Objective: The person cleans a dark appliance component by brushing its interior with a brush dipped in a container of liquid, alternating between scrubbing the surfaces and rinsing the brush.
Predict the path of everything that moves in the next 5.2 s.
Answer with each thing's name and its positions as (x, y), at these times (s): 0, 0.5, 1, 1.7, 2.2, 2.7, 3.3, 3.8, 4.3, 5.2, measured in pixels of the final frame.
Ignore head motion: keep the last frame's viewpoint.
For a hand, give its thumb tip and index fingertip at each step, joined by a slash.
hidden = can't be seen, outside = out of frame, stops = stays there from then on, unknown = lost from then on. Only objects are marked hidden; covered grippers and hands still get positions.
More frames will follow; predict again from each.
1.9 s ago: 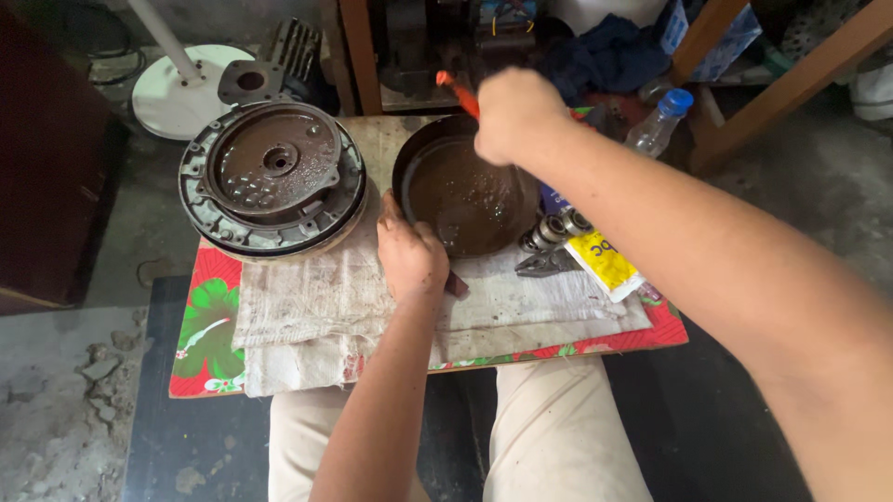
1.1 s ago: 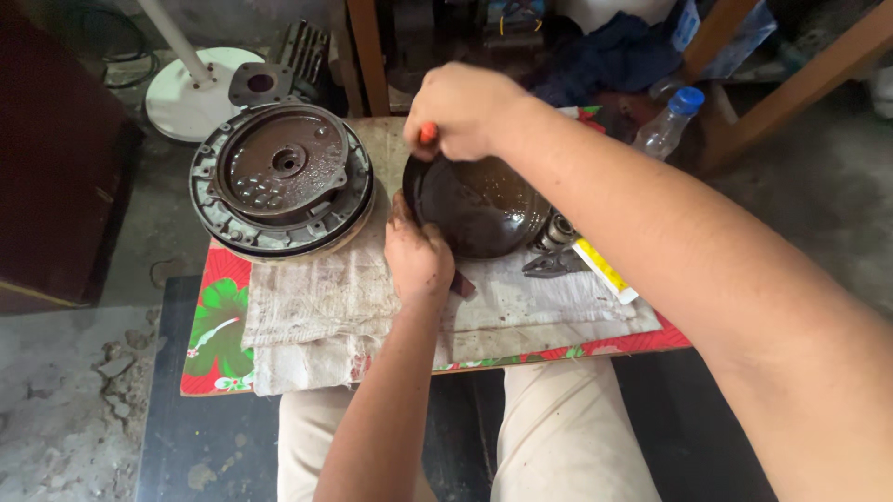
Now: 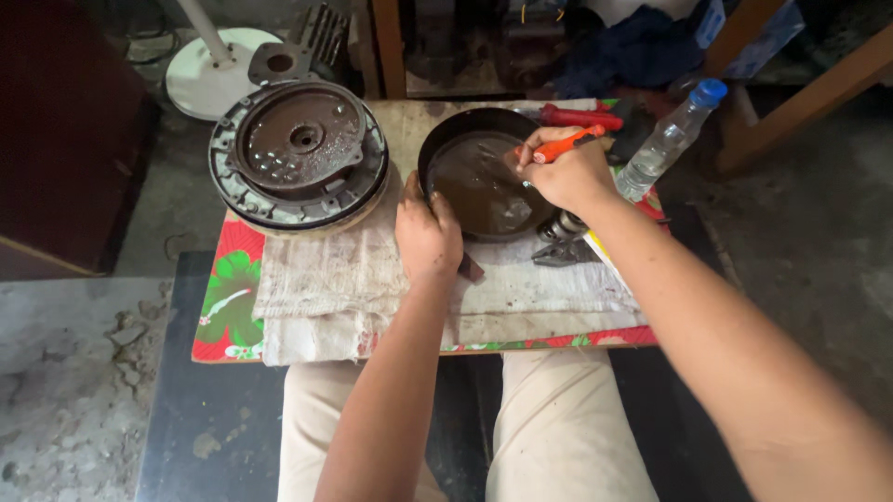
orange-handled paintbrush: (544, 153) (543, 164) (543, 157) (544, 172) (544, 176) (578, 141) (514, 137) (526, 133) (565, 125) (537, 169)
left hand: (435, 198)/(415, 172) (442, 202)/(417, 169) (435, 195)/(409, 159) (443, 212)/(419, 174) (445, 207)/(419, 169) (455, 213)/(418, 164) stops
right hand: (520, 165)/(527, 165) (521, 165)/(528, 165) (516, 161)/(524, 160) (520, 182)/(530, 180) (520, 187)/(531, 184) (554, 129)/(566, 127) (491, 136)/(493, 124) (497, 147)/(496, 140) (542, 131)/(540, 125) (523, 200)/(516, 190)

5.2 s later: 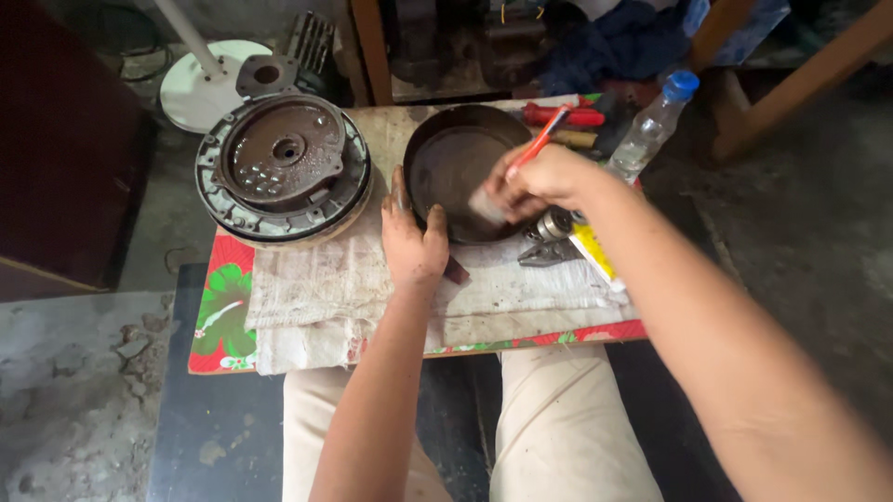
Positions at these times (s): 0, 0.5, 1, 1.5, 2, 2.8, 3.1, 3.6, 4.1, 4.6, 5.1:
orange-handled paintbrush: (518, 166) (498, 177) (517, 133) (502, 109) (495, 104) (500, 90) (499, 103) (510, 97) (506, 128) (457, 120) (494, 144)
round black metal pan-shaped cover: (474, 174) (472, 175) (473, 176) (475, 173) (476, 175) (479, 175) (475, 180) (473, 172) (456, 161) stops
left hand: (437, 212)/(397, 167) (431, 195)/(397, 165) (431, 194)/(398, 164) (429, 195)/(396, 163) (432, 197)/(397, 164) (433, 197)/(397, 166) (421, 188)/(406, 184) (425, 185)/(408, 186) (417, 187)/(396, 176) (409, 182)/(398, 175) (408, 180)/(397, 171)
right hand: (506, 198)/(498, 188) (487, 209)/(482, 205) (506, 164)/(502, 170) (515, 126)/(518, 122) (505, 115)/(488, 115) (507, 102)/(510, 95) (512, 121)/(514, 118) (515, 119)/(523, 114) (502, 134)/(518, 139) (439, 151)/(439, 146) (481, 182)/(481, 175)

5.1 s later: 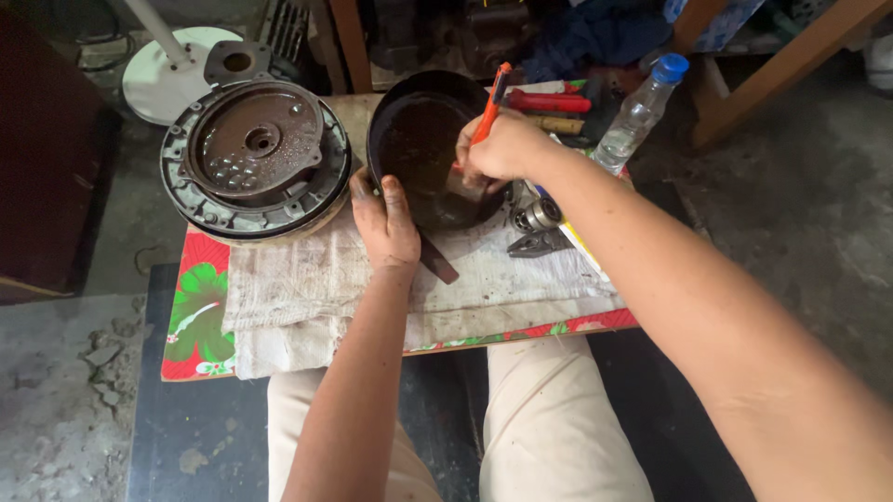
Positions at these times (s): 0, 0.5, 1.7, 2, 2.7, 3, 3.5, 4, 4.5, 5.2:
orange-handled paintbrush: (479, 137) (429, 120) (507, 96) (455, 121) (474, 111) (442, 108) (417, 124) (426, 98) (423, 105) (486, 142)
round black metal pan-shaped cover: (438, 153) (443, 154) (447, 151) (442, 152) (458, 177) (458, 174) (457, 179) (458, 175) (459, 173) (456, 166)
left hand: (391, 176)/(379, 167) (394, 179)/(379, 164) (395, 175)/(384, 162) (390, 176)/(371, 164) (389, 174)/(391, 174) (389, 171)/(400, 182) (388, 169)/(394, 176) (389, 172)/(401, 182) (392, 179)/(397, 167) (388, 175)/(388, 156)
right hand: (466, 176)/(466, 168) (409, 157)/(408, 149) (474, 81)/(497, 78) (420, 134)/(440, 123) (448, 141)/(441, 119) (431, 124)/(419, 105) (432, 141)/(403, 148) (440, 119)/(422, 119) (422, 133)/(413, 133) (484, 186)/(479, 177)

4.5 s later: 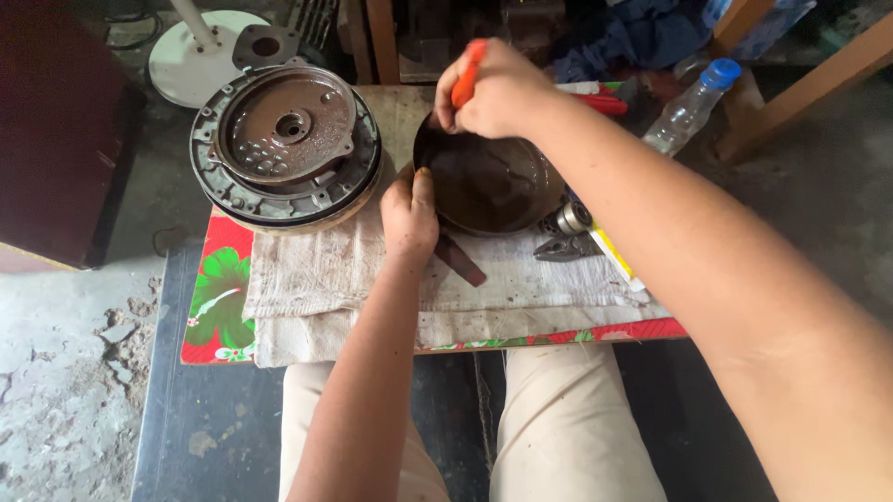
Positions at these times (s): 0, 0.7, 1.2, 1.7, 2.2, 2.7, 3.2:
orange-handled paintbrush: (460, 95) (520, 137) (534, 121) (514, 102) (515, 91) (530, 135) (541, 132)
right hand: (457, 125)/(447, 124) (515, 182)/(511, 173) (535, 154)/(527, 145) (514, 126)/(509, 130) (512, 90)/(528, 100) (517, 181)/(518, 168) (529, 135)/(526, 135)

